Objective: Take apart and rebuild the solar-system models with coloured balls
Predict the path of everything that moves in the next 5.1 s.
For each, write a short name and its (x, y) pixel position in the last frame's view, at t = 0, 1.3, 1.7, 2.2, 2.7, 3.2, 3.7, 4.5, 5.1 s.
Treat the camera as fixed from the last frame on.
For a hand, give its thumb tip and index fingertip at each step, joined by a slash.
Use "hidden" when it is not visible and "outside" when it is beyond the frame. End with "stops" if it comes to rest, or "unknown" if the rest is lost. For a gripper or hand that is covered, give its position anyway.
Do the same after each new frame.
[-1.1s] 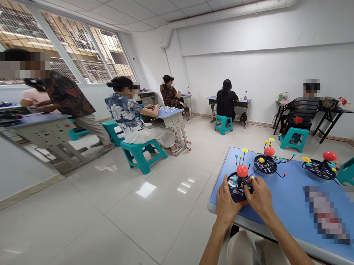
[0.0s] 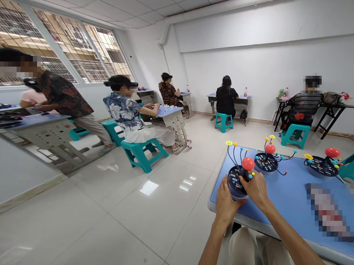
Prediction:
solar-system model with black round base: (240, 182) (264, 192) (265, 192) (270, 192) (270, 194) (269, 194) stops
clear round plastic dish: (238, 194) (234, 184) stops
red sun ball half: (248, 162) (270, 178) (269, 177) (269, 177) (271, 176) (272, 167) (228, 185) (235, 188) (235, 188)
red sun ball half: (248, 167) (270, 183) (269, 182) (270, 181) (271, 181) (272, 172) (256, 180) (235, 192) (235, 192)
left hand: (243, 199)/(228, 175) (235, 195)/(225, 173) (242, 197)/(224, 175) (269, 195)/(271, 183) (266, 188)/(271, 188) (267, 188)/(271, 189) unknown
right hand: (242, 174)/(244, 178) (267, 188)/(269, 192) (277, 194)/(269, 190) (266, 178)/(268, 174) (268, 180)/(270, 179) (273, 174)/(262, 165) (231, 186)/(230, 183) (288, 187)/(285, 186) (270, 194)/(276, 189)

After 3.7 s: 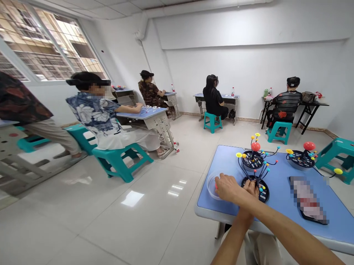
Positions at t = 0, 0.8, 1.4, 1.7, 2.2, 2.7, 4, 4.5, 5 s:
red sun ball half: (216, 186) (223, 189) (223, 189) (223, 189) (223, 189) (223, 189) hidden (246, 203) (254, 212)
red sun ball half: (243, 179) (223, 193) (223, 193) (223, 193) (223, 193) (223, 193) hidden (241, 204) (249, 214)
right hand: (218, 188)/(217, 184) (272, 182)/(269, 182) (256, 191)/(262, 186) (257, 189)/(261, 186) (260, 188)/(260, 188) (263, 187)/(260, 185) unknown

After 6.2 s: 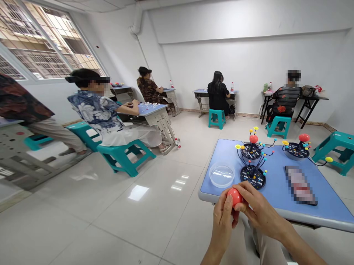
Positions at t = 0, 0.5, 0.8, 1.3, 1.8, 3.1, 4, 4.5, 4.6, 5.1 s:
red sun ball half: (236, 197) (235, 195) (235, 195) (234, 195) (232, 195) (224, 172) stops
red sun ball half: (231, 198) (231, 196) (230, 196) (229, 196) (227, 196) (214, 174) (215, 171) stops
left hand: (230, 194)/(237, 192) (230, 192)/(236, 190) (228, 193)/(234, 186) (230, 192)/(236, 192) (227, 192)/(232, 190) (216, 175)/(215, 167) (218, 169)/(222, 170) (228, 168)/(233, 164) (239, 172)/(243, 168) (252, 173)/(253, 169)
right hand: (238, 202)/(228, 195) (237, 201)/(229, 187) (234, 202)/(228, 189) (233, 203)/(227, 194) (231, 202)/(224, 192) (226, 177)/(224, 172) (239, 177)/(236, 175) (273, 178)/(273, 176) (269, 179)/(268, 175) (258, 169)/(258, 167)

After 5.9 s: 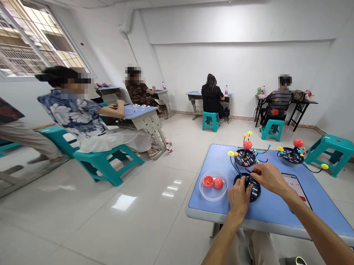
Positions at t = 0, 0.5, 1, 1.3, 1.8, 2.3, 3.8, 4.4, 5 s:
short curved black planet arm: (248, 172) (245, 177) (234, 183) (222, 185) (213, 188) (212, 186) (212, 182) (209, 187) (216, 184)
small blue planet ball: hidden hidden hidden hidden (222, 186) (221, 184) (215, 183) (223, 174) hidden
left hand: (248, 184)/(246, 177) (245, 175)/(246, 175) (231, 181)/(234, 181) (223, 186)/(224, 184) (210, 187)/(212, 189) (210, 187)/(210, 193) (215, 182)/(215, 184) (213, 189)/(211, 199) (216, 184)/(219, 183)
right hand: (256, 173)/(258, 180) (249, 180)/(251, 189) (240, 182)/(237, 190) (226, 187)/(223, 190) (219, 188)/(218, 188) (215, 187)/(215, 187) (218, 180)/(215, 181) (224, 176)/(221, 177) (219, 183)/(213, 182)

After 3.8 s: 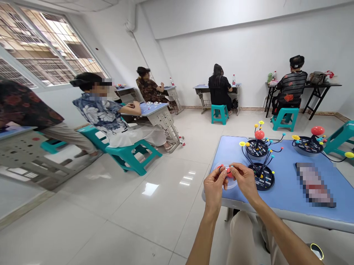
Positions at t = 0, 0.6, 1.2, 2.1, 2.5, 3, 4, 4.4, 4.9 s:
short curved black planet arm: (226, 170) (222, 174) (229, 171) (218, 175) (230, 177) (231, 180) (228, 175) (229, 177) (230, 179)
small blue planet ball: (228, 170) (236, 163) hidden hidden hidden hidden hidden hidden hidden
left hand: (228, 170)/(228, 172) (227, 176)/(225, 185) (230, 172)/(232, 170) (225, 173)/(224, 179) (229, 177)/(229, 176) (230, 179)/(229, 179) (224, 174)/(229, 171) (241, 173)/(244, 171) (259, 172)/(264, 171)
right hand: (231, 168)/(228, 169) (236, 164)/(233, 166) (232, 171)/(226, 170) (231, 173)/(226, 169) (235, 173)/(234, 179) (231, 179)/(233, 186) (233, 173)/(230, 174) (256, 183)/(255, 188) (262, 170)/(262, 170)

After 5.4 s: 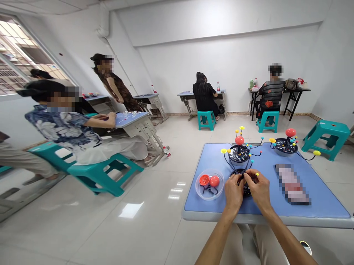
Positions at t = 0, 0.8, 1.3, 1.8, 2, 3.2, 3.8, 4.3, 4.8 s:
short curved black planet arm: (250, 175) (226, 187) (216, 180) (230, 174) (234, 172) (211, 197) (206, 192) stops
small yellow planet ball: (257, 174) (227, 172) (213, 173) hidden hidden (215, 186) (217, 181) hidden hidden
left hand: (242, 178)/(246, 178) (222, 192)/(222, 191) (211, 195)/(211, 196) (196, 202)/(196, 203) (198, 196)/(199, 197) (211, 195)/(220, 192) (201, 192)/(204, 192) (206, 187)/(210, 182) (220, 182)/(221, 178)
right hand: (246, 174)/(245, 174) (225, 189)/(223, 190) (215, 184)/(215, 192) unknown

